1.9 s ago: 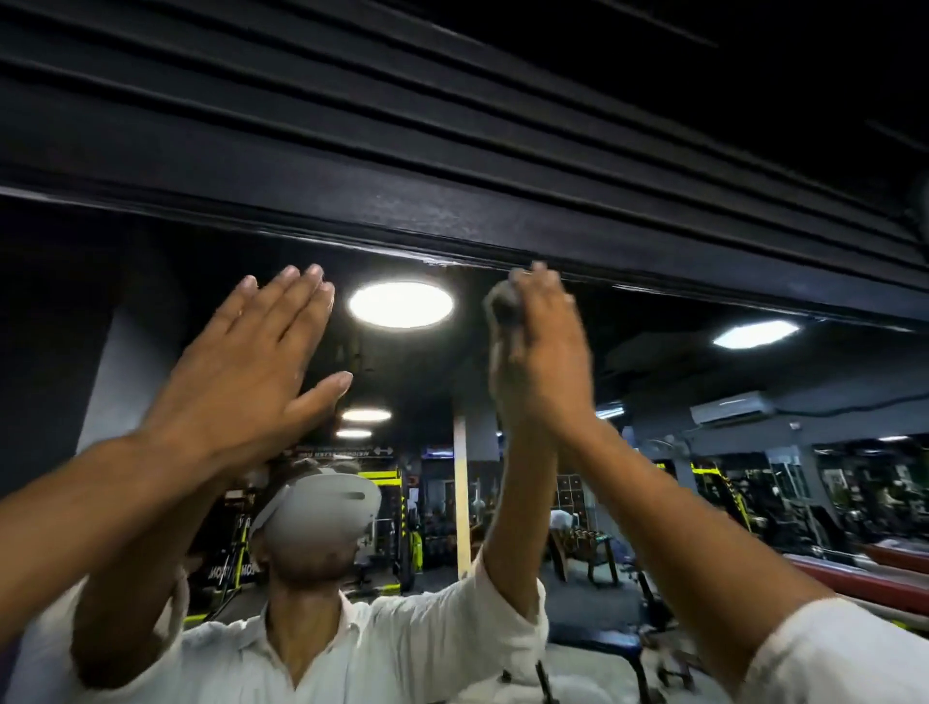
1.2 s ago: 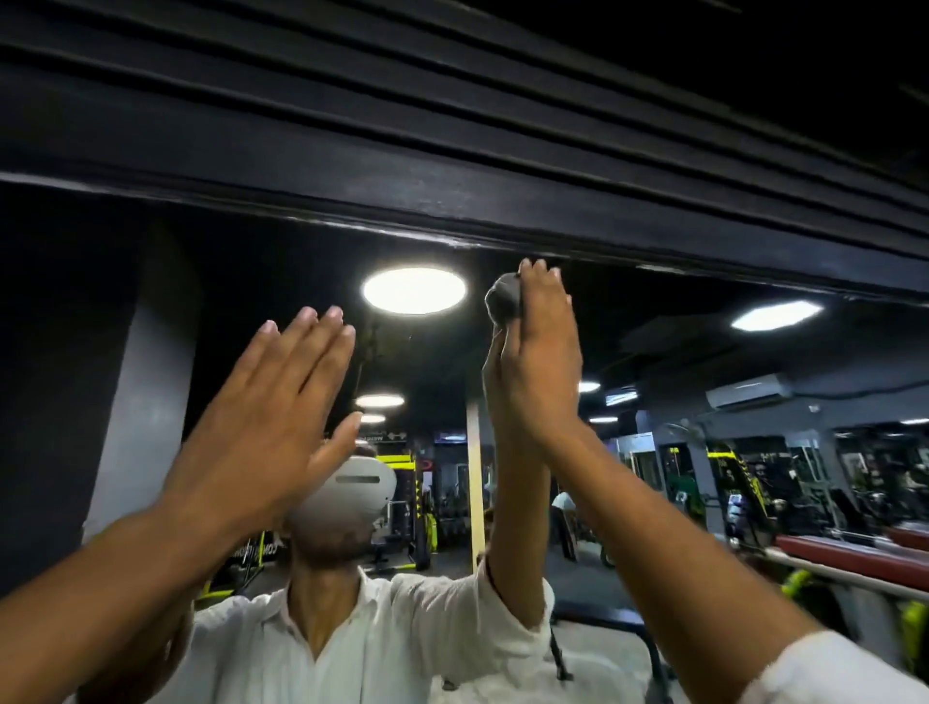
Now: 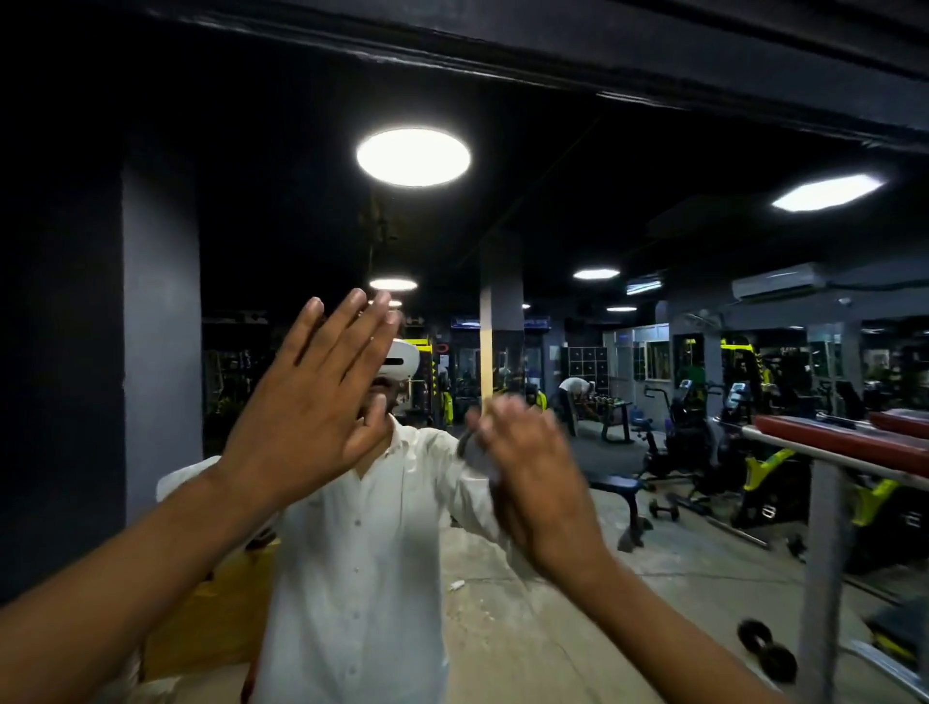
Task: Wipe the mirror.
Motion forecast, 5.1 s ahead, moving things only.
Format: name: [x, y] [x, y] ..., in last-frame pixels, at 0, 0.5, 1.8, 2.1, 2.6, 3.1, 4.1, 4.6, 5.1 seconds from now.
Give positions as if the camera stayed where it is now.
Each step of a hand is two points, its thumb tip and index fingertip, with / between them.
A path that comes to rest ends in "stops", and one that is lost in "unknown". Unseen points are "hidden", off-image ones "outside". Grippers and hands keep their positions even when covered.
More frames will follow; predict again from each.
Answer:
small gray cloth: [479, 447] [454, 229] outside [253, 122] [330, 225] [330, 405] outside outside outside
left hand: [378, 389]/[381, 308] [257, 338]/[247, 246] outside outside [65, 348]/[55, 239] [142, 439]/[152, 348] outside outside outside
right hand: [510, 469]/[488, 407] [471, 255]/[476, 188] [7, 65]/outside [259, 143]/[269, 73] [341, 247]/[358, 176] [336, 429]/[355, 366] outside outside outside

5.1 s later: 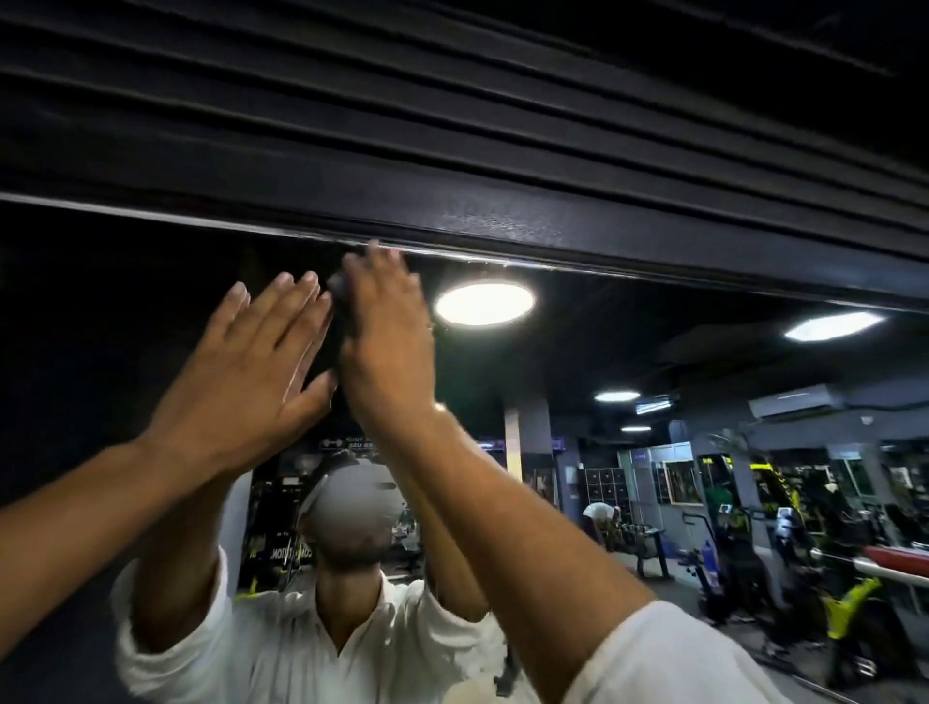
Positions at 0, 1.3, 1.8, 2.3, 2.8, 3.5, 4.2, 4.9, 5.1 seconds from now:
small gray cloth: [341, 287] outside [318, 579] [353, 353] [243, 298] [198, 363] [303, 491] [37, 429] [241, 288]
left hand: [331, 373]/[317, 294] [352, 656]/[369, 558] [179, 560]/[194, 459] [139, 424]/[147, 331] [82, 397]/[125, 315] [64, 463]/[90, 370] [119, 604]/[130, 492] outside outside
right hand: [369, 322]/[358, 259] outside/[414, 643] [370, 586]/[310, 521] [370, 376]/[363, 314] [260, 312]/[247, 264] [223, 380]/[206, 325] [318, 530]/[326, 452] [84, 462]/[32, 389] [233, 297]/[267, 251]

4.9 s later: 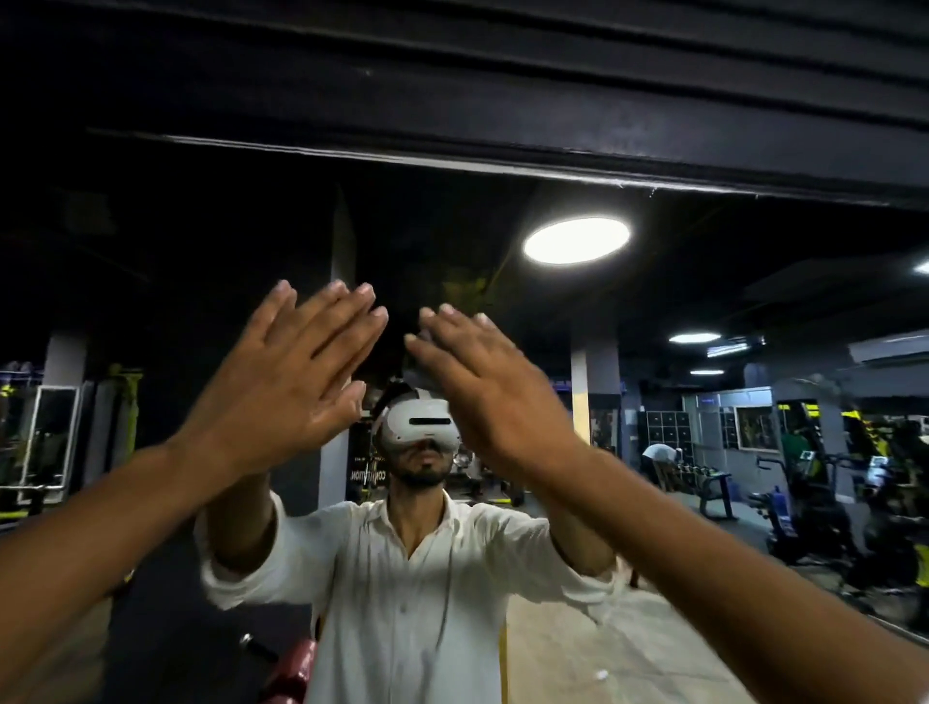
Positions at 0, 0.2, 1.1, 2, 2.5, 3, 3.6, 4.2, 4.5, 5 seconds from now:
small gray cloth: [424, 353] [550, 231] [273, 238] [374, 495] [426, 443] [304, 274] [147, 179] [170, 157] [230, 143] [27, 240]
left hand: [357, 381]/[365, 300] [302, 329]/[307, 251] [214, 325]/[203, 244] [282, 521]/[282, 428] [237, 529]/[248, 441] [133, 365]/[128, 270] [125, 306]/[121, 213] [71, 267]/[61, 170] outside outside
right hand: [455, 380]/[421, 321] [554, 240]/[570, 195] [303, 257]/[279, 192] [401, 518]/[378, 450] [427, 476]/[451, 410] [311, 303]/[321, 235] [150, 195]/[157, 136] [173, 185]/[196, 122] [224, 171]/[253, 122] outside

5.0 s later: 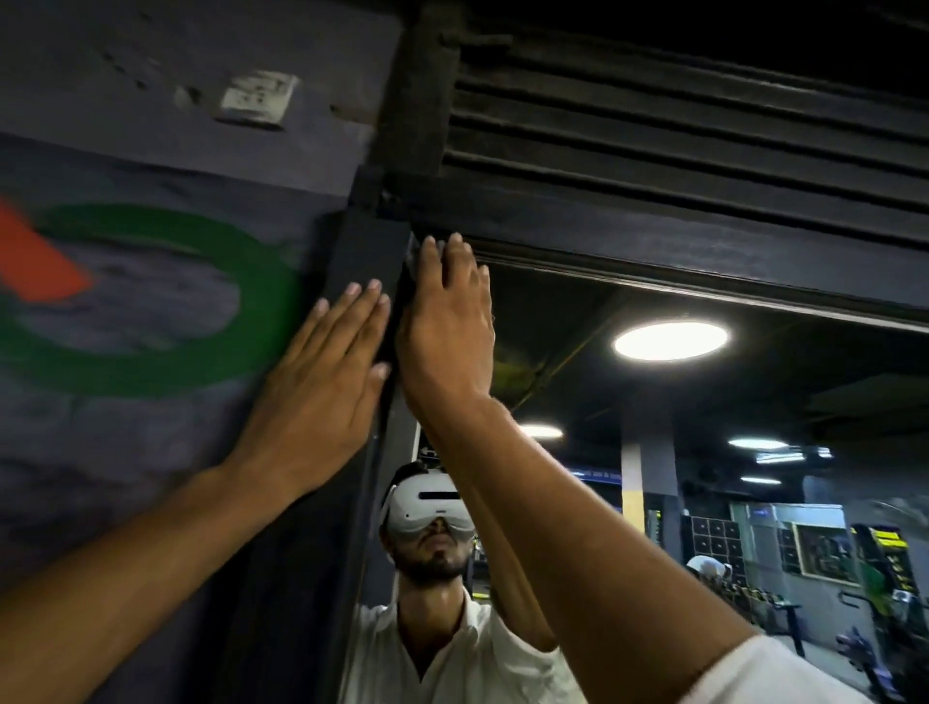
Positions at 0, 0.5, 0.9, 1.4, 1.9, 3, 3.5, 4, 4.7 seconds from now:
small gray cloth: [545, 365] [364, 461] [358, 493] [412, 467] [480, 314] [618, 478] [738, 450] [852, 454] [864, 617]
left hand: [381, 359]/[377, 294] [352, 528]/[339, 426] [344, 593]/[327, 471] [400, 504]/[397, 403] [448, 444]/[443, 358] [606, 475]/[606, 391] [703, 504]/[698, 417] [748, 543]/[752, 455] [842, 603]/[843, 509]
right hand: [416, 288]/[442, 235] [392, 514]/[378, 424] [395, 537]/[381, 451] [450, 496]/[419, 421] [500, 334]/[488, 275] [643, 514]/[639, 435] [765, 479]/[766, 414] [886, 486]/[879, 425] [883, 671]/[898, 593]

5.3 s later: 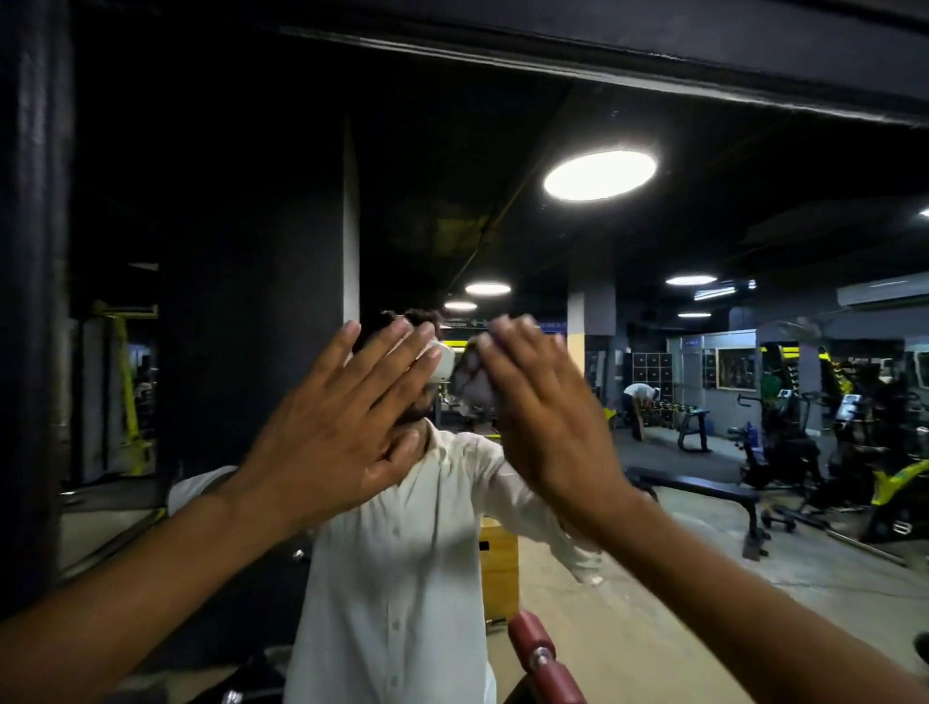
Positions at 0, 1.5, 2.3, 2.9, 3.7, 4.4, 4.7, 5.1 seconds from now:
small gray cloth: [478, 377] [61, 678] [107, 548] [174, 369] [186, 653] [383, 286] [332, 403] [387, 383]
left hand: [416, 420]/[423, 337] [18, 643]/[15, 534] [38, 564]/[46, 458] [154, 390]/[156, 291] [132, 683]/[144, 584] [257, 440]/[241, 338] [300, 388]/[291, 296] [313, 426]/[314, 336]
right hand: [507, 404]/[493, 333] [161, 656]/[67, 606] [196, 571]/[119, 504] [213, 417]/[162, 347] [267, 660]/[198, 617] [417, 319]/[399, 249] [406, 417]/[340, 371] [433, 388]/[387, 328]

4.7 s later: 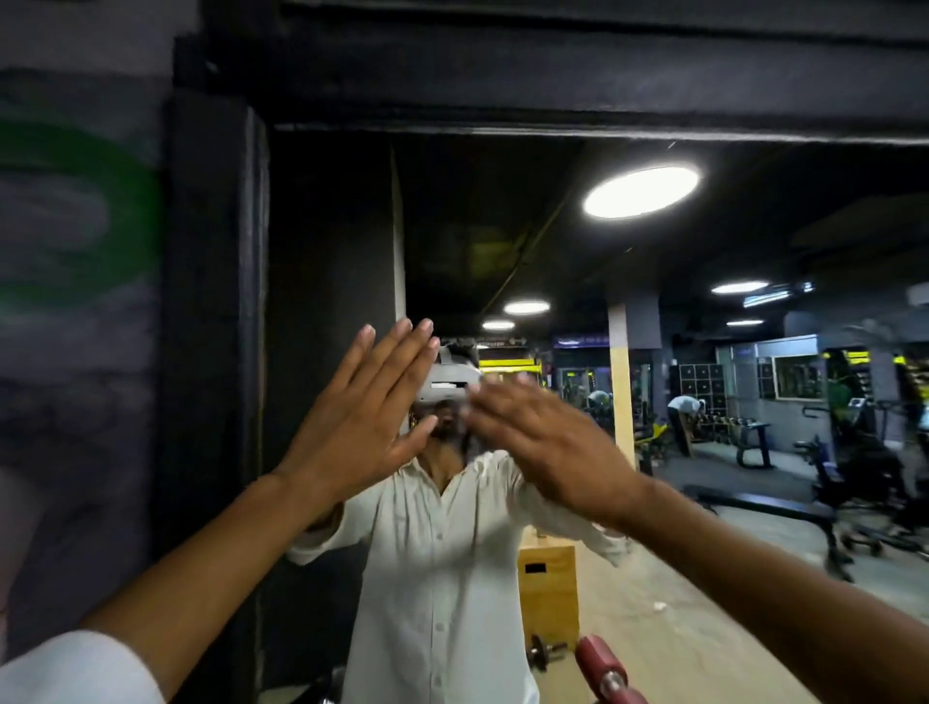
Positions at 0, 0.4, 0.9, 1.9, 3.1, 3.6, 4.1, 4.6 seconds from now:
small gray cloth: [459, 422] [501, 405] outside [573, 370] [612, 506] [588, 681] [615, 595] [647, 419]
left hand: [432, 411]/[423, 336] [441, 443]/[442, 367] [416, 562]/[429, 494] [476, 503]/[475, 429] [549, 570]/[550, 496] [526, 624]/[531, 550] [526, 602]/[532, 550] [618, 448]/[611, 384]
right hand: [518, 433]/[468, 396] [537, 407]/[503, 359] outside/[433, 684] [595, 398]/[596, 342] [668, 523]/[628, 476] [627, 700]/[590, 640] [658, 619]/[630, 563] [686, 446]/[670, 390]

